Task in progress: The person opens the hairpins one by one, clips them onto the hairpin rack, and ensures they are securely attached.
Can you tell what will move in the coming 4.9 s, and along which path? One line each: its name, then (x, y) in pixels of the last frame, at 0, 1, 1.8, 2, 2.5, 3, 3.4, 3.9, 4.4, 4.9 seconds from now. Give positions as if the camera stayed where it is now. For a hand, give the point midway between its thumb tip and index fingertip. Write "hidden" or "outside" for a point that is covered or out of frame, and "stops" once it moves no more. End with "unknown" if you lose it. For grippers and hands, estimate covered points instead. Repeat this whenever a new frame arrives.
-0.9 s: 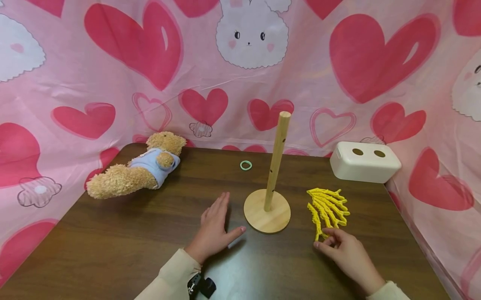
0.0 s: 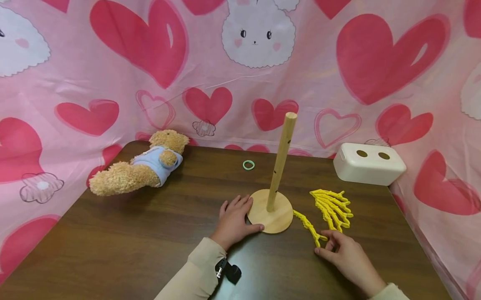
yellow hairpin: (309, 226) (308, 226) (299, 221) (292, 219) (280, 215) (270, 211) stops
right hand: (318, 244) (321, 245) (312, 238) (306, 236) (291, 228) (279, 224) (279, 223) (281, 221) (293, 227) (311, 231)

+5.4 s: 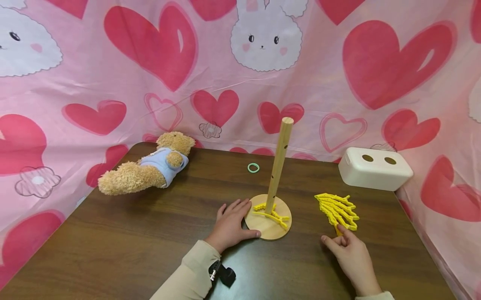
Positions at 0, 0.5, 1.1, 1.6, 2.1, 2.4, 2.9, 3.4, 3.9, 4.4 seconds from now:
yellow hairpin: (331, 218) (320, 223) (323, 225) (316, 221) (308, 219) (296, 217) (280, 213) (280, 212) (275, 211) (275, 211)
right hand: (332, 233) (327, 234) (338, 239) (333, 236) (323, 234) (310, 233) (293, 226) (292, 223) (286, 220) (287, 215)

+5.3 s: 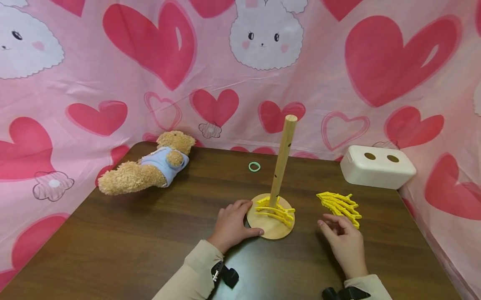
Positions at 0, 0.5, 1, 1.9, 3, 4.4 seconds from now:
yellow hairpin: (337, 212) (337, 212) (335, 216) (334, 217) (310, 206) (286, 207)
right hand: (323, 221) (337, 222) (343, 225) (348, 231) (324, 221) (300, 219)

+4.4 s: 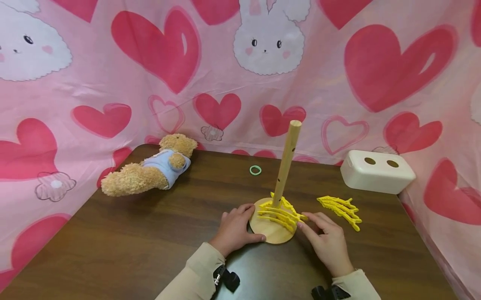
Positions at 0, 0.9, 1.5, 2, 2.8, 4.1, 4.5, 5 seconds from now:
right hand: (301, 222) (293, 215) (299, 211) (321, 207) (348, 212) (362, 225) (364, 221) (357, 219)

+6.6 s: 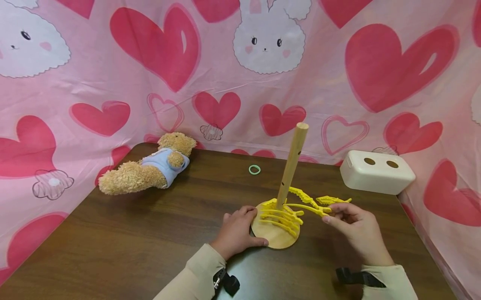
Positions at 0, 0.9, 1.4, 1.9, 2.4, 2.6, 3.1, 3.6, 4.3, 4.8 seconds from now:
yellow hairpin: (310, 204) (291, 207) stops
right hand: (328, 214) (307, 216) (304, 216) (304, 214) (306, 213) (306, 214) (314, 210) (331, 202) (351, 207) (357, 216)

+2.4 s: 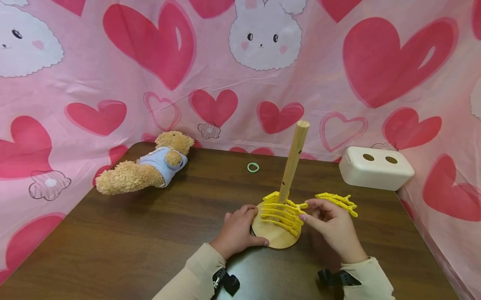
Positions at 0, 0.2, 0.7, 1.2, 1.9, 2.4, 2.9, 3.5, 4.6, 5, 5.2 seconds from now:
yellow hairpin: (340, 204) (340, 204) hidden hidden (340, 204) (338, 207) (338, 208) (340, 208) (338, 195) (332, 193) (328, 192)
right hand: (304, 211) (304, 212) (312, 208) (329, 199) (349, 204) (355, 213) (351, 219) (353, 210) (346, 205) (339, 203) (335, 202)

